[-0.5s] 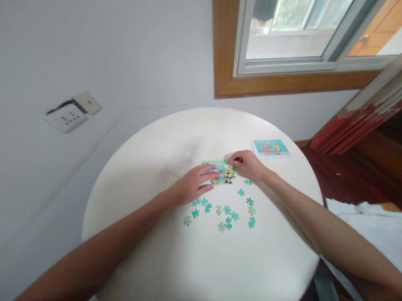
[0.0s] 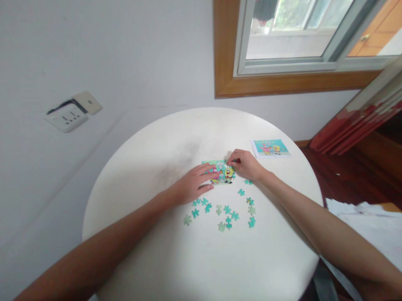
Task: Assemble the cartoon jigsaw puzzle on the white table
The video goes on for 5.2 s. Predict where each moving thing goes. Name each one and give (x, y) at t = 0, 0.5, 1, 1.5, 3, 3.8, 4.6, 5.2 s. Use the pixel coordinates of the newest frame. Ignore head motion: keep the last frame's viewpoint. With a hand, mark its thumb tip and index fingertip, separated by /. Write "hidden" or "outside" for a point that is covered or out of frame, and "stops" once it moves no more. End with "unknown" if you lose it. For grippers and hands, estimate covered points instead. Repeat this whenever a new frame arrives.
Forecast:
left hand: (212, 187)/(219, 177) (213, 187)/(220, 176) (212, 187)/(219, 176) (212, 187)/(220, 176) (212, 187)/(220, 176) (212, 186)/(219, 176) (207, 175)/(214, 168) (207, 176)/(214, 170)
right hand: (230, 164)/(228, 166) (241, 161)/(231, 163) (243, 161)/(231, 163) (235, 161)/(229, 160) (231, 164)/(230, 163) (235, 163)/(232, 164) (239, 202)/(239, 207) (242, 211)/(236, 217)

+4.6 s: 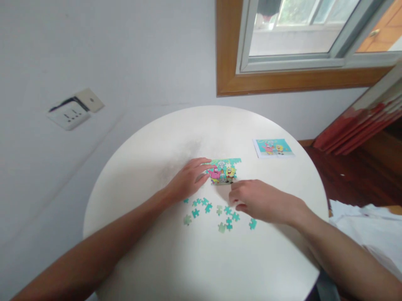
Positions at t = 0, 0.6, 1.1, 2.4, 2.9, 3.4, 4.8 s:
teal jigsaw piece: (236, 216) (233, 214) (235, 214) (236, 162) (234, 162) stops
left hand: (207, 174)/(215, 168) (207, 175)/(214, 169) (208, 176)/(214, 171) (212, 184)/(218, 173) stops
right hand: (240, 203)/(239, 208) (243, 213)/(236, 218) (245, 213)/(237, 217) (236, 159)/(236, 160) (232, 160)/(234, 162) (233, 164)/(232, 167) (241, 166)/(228, 168)

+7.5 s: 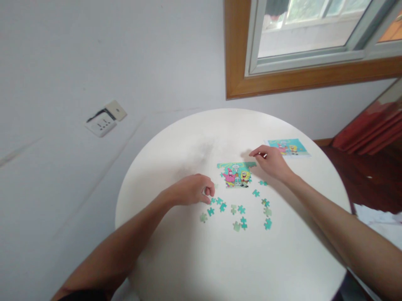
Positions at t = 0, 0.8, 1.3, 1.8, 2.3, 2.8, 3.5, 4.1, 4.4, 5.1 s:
teal jigsaw piece: (212, 201) (212, 202) (217, 168) (220, 167) stops
left hand: (208, 202)/(211, 198) (211, 204)/(212, 204) (216, 169)/(219, 169) (220, 167)/(219, 167) (220, 166)/(221, 167) (219, 165)/(224, 164) (217, 170)/(227, 171) (213, 168)/(225, 171) (212, 168)/(225, 170) (210, 168)/(225, 165)

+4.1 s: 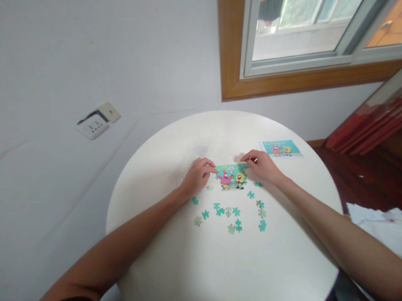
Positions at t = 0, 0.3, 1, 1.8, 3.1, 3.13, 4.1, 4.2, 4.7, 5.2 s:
dark green patterned jigsaw piece: (260, 204) (260, 204) (260, 204) (260, 204) (260, 204) (260, 204) (260, 204) (260, 203) (258, 200) (255, 188)
left hand: (208, 171)/(220, 173) (207, 171)/(220, 172) (205, 171)/(220, 167) (225, 191)/(228, 175) (208, 166)/(212, 164) (208, 166)/(212, 164) (210, 170)/(213, 170) stops
right hand: (249, 161)/(241, 162) (249, 162)/(241, 162) (249, 161)/(241, 162) (242, 189)/(238, 178) (255, 161)/(249, 163) (256, 161)/(250, 163) (264, 194)/(264, 195) (261, 198)/(261, 197) (263, 200)/(256, 198) (260, 194)/(259, 196)

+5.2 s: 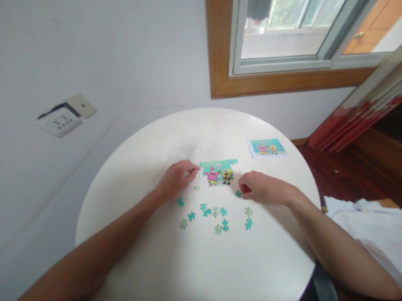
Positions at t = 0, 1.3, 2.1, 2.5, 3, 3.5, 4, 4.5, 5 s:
dark green patterned jigsaw piece: (242, 187) (238, 168) (236, 168) (234, 172) (234, 173) stops
teal jigsaw piece: (245, 182) (245, 182) (245, 182) (245, 182) (245, 182) (245, 182) (245, 182) (244, 183) (237, 167)
right hand: (247, 193)/(246, 195) (242, 171)/(239, 169) (241, 171)/(237, 170) (237, 174)/(237, 177) (238, 174)/(236, 175) (242, 167)/(241, 169) (244, 179)/(243, 177) (250, 185)/(246, 186) (238, 168)/(237, 168)

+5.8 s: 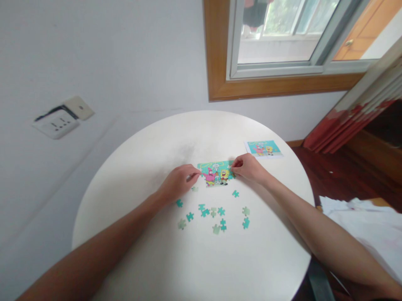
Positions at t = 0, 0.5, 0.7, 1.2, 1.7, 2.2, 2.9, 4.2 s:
left hand: (198, 175)/(202, 176) (198, 174)/(201, 176) (198, 174)/(201, 176) (198, 174)/(201, 176) (197, 174)/(201, 176) (196, 172)/(199, 174) (193, 198)/(193, 200) (187, 219)/(186, 226)
right hand: (233, 170)/(233, 171) (238, 166)/(232, 168) (238, 170)/(231, 172) (239, 170)/(231, 173) (240, 169)/(230, 173) stops

